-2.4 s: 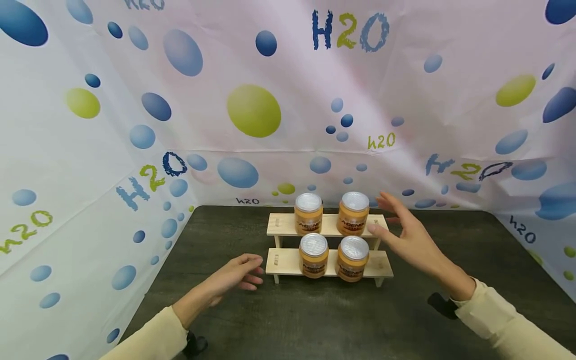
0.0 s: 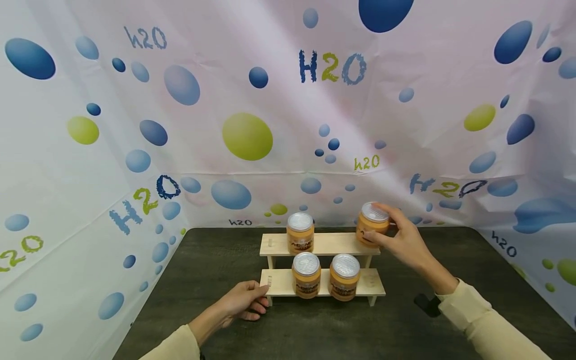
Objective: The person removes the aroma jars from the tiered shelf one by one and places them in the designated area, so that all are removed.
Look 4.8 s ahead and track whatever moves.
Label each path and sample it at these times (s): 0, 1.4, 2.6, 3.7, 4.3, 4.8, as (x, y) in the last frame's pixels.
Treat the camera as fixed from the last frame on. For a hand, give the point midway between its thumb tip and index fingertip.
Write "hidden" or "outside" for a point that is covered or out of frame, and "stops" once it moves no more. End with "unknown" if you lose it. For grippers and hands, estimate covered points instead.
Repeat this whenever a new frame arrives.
orange aroma jar with silver lid: (373, 225) (385, 229) (389, 231) (395, 233) (397, 236) (398, 237)
right hand: (369, 219) (382, 223) (386, 224) (391, 226) (394, 230) (394, 232)

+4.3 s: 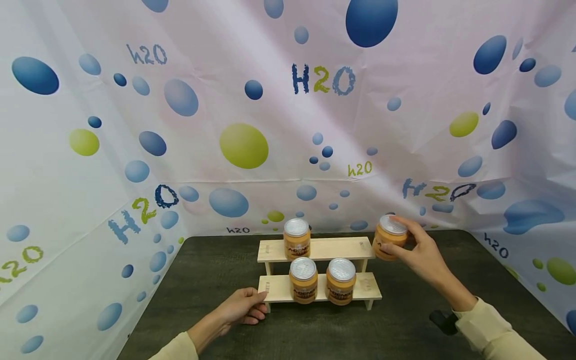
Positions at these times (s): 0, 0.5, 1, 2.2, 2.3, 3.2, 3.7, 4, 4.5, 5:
orange aroma jar with silver lid: (390, 238) (391, 240) (392, 241) (395, 243) (395, 243) (397, 245) (400, 248) (401, 252) (402, 258) (401, 263)
right hand: (387, 232) (387, 234) (388, 235) (392, 236) (393, 236) (393, 238) (397, 242) (397, 245) (398, 251) (397, 256)

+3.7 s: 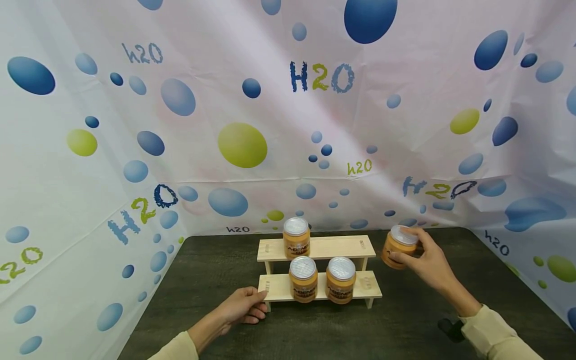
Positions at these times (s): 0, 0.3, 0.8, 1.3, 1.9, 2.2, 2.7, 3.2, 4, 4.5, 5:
orange aroma jar with silver lid: (400, 247) (401, 250) (402, 256) (401, 261) (399, 268) stops
right hand: (397, 240) (398, 243) (398, 249) (397, 254) (395, 264) (394, 267) (395, 267) (393, 264) (327, 220) (296, 229) (293, 234)

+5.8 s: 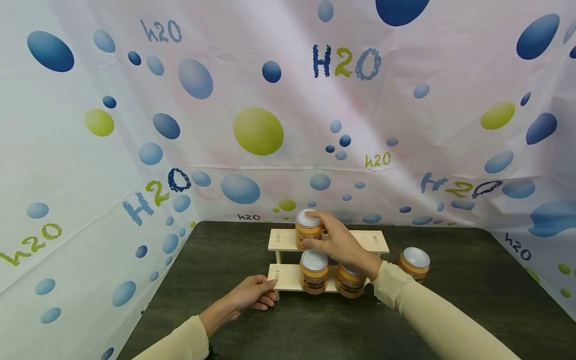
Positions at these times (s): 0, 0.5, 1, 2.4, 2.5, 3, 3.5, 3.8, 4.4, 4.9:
orange aroma jar with silver lid: (309, 230) (309, 230) (311, 226) (336, 216) (338, 215) (350, 211) (363, 209) (371, 210) (392, 210) (409, 213)
right hand: (304, 228) (303, 228) (306, 222) (332, 211) (334, 210) (346, 206) (359, 203) (368, 202) (391, 201) (409, 203)

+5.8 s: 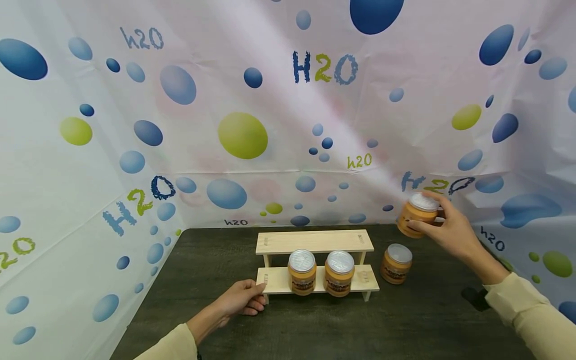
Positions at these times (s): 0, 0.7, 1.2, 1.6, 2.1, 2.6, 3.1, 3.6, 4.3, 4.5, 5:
orange aroma jar with silver lid: (417, 216) (429, 221) (432, 223) (435, 228) (434, 230) (435, 231) (437, 233) (436, 236) (436, 239) (436, 240) (435, 244)
right hand: (418, 205) (430, 212) (434, 216) (437, 220) (436, 221) (436, 224) (438, 224) (437, 228) (436, 230) (436, 231) (435, 236)

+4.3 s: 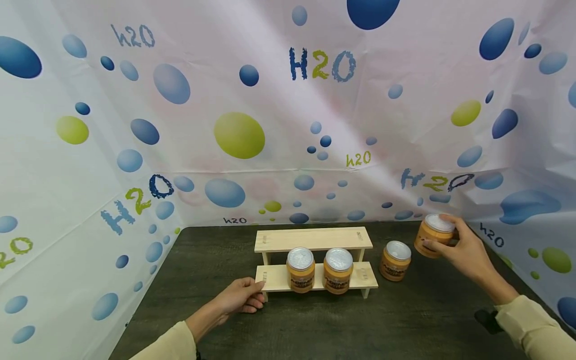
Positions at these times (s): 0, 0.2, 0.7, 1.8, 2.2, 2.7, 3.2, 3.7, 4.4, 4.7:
orange aroma jar with silver lid: (435, 236) (434, 237) (434, 242) (434, 246) (434, 248) (434, 253) (433, 255) (432, 257) (430, 260) (429, 261)
right hand: (434, 228) (435, 229) (433, 233) (433, 238) (434, 241) (434, 246) (433, 247) (432, 250) (430, 254) (428, 255)

